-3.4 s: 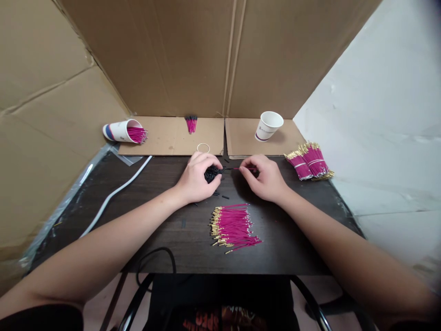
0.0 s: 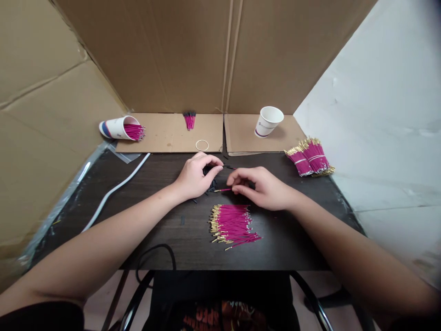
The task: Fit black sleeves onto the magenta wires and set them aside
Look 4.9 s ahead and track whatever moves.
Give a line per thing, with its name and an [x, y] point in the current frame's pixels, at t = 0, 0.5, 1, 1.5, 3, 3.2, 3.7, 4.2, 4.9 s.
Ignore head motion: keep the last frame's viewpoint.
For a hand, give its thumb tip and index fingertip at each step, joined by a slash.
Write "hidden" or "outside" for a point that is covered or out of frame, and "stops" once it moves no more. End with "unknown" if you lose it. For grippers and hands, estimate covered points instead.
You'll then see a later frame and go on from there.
magenta wire with gold terminal: [227, 189] [234, 166] [234, 165] [235, 166] [234, 167] stops
left hand: [220, 166]/[221, 168] [219, 166]/[220, 167] [220, 167]/[220, 165] [222, 167]/[223, 166] [224, 169]/[225, 168] [225, 171]/[226, 170] stops
right hand: [234, 188]/[231, 189] [242, 167]/[238, 169] [242, 166]/[238, 169] [242, 166]/[238, 169] [239, 167]/[237, 169] [238, 167]/[237, 170] [237, 169]/[235, 171] stops

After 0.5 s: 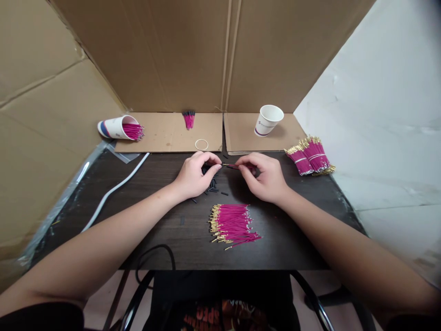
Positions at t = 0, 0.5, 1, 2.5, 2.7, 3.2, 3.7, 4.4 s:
left hand: [218, 165]/[219, 166] [219, 167]/[219, 165] [221, 166]/[223, 165] [223, 169]/[225, 167] [224, 170]/[225, 170] stops

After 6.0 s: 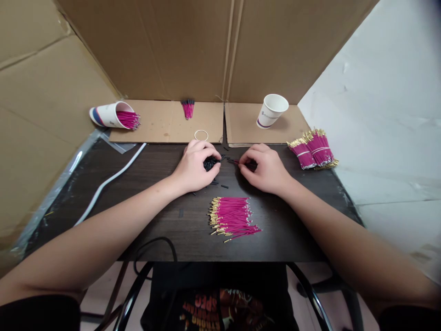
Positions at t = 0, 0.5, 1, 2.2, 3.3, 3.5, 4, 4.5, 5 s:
left hand: [218, 163]/[220, 161] [223, 166]/[230, 155] [219, 162]/[219, 163] [216, 159]/[217, 159] [219, 156]/[223, 156] [219, 157]/[223, 157] [220, 157]/[224, 158] [222, 161]/[227, 160] [223, 162]/[228, 161]
right hand: [243, 166]/[242, 167] [240, 163]/[239, 165] [239, 161]/[241, 164] [229, 198]/[232, 202] [236, 159]/[231, 160] stops

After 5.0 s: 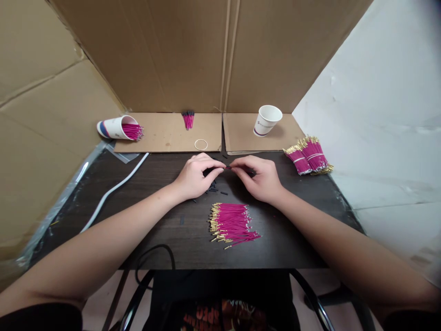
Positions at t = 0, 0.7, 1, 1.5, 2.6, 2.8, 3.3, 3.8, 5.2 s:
magenta wire with gold terminal: [229, 166] [230, 168] [231, 167] [235, 169] [236, 170] [236, 170] [235, 169] [239, 170] [239, 170]
left hand: [222, 170]/[227, 169] [222, 170]/[227, 169] [222, 171]/[226, 166] [216, 170]/[218, 166] [222, 170]/[224, 160] [221, 169]/[224, 156] [217, 165]/[218, 167] [215, 162]/[216, 165] [217, 166]/[217, 167]
right hand: [234, 168]/[230, 169] [234, 168]/[229, 170] [235, 168]/[230, 169] [239, 172]/[234, 170] [238, 172]/[237, 174] [238, 172]/[237, 174] [237, 172]/[235, 174] [231, 198]/[230, 203] [229, 207]/[232, 211]

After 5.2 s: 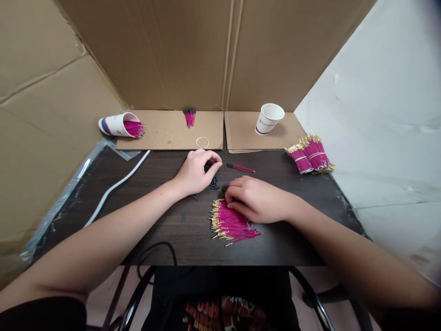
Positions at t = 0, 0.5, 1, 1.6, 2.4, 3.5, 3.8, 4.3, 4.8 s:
magenta wire with gold terminal: hidden hidden [237, 160] [232, 166] [231, 168] [233, 168] stops
small black sleeve: hidden hidden [221, 161] [222, 162] [224, 165] [229, 167] stops
left hand: [219, 164]/[219, 165] [219, 163]/[219, 165] [218, 162]/[219, 163] [218, 162]/[220, 163] [219, 165]/[222, 167] [223, 170]/[227, 169] [224, 170]/[227, 169] [220, 170]/[222, 164] [218, 170]/[218, 166]
right hand: [230, 205]/[233, 209] [229, 202]/[233, 206] [240, 165]/[236, 163] [238, 169]/[237, 169] [239, 170]/[234, 174] [238, 169]/[236, 172] [238, 169]/[236, 172] [241, 171]/[239, 169] [242, 173]/[238, 171]

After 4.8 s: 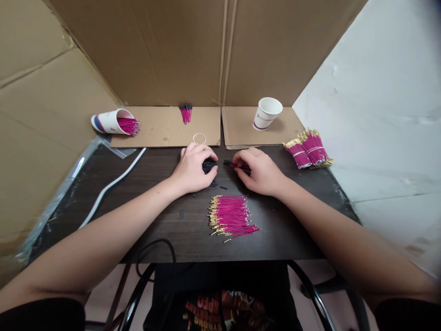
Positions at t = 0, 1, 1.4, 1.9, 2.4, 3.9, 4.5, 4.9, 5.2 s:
magenta wire with gold terminal: hidden hidden hidden hidden hidden [227, 182] [230, 161] stops
left hand: [215, 167]/[216, 162] [222, 182]/[223, 182] [223, 182]/[224, 186] [224, 180]/[223, 182] [223, 179]/[222, 179] [217, 161]/[220, 161] [218, 159]/[219, 161] [219, 161]/[220, 162] [221, 163]/[222, 164]
right hand: [239, 169]/[235, 167] [237, 195]/[238, 198] [235, 195]/[237, 201] [232, 194]/[236, 197] [231, 196]/[237, 198] [231, 184]/[229, 186] [237, 163]/[234, 163] stops

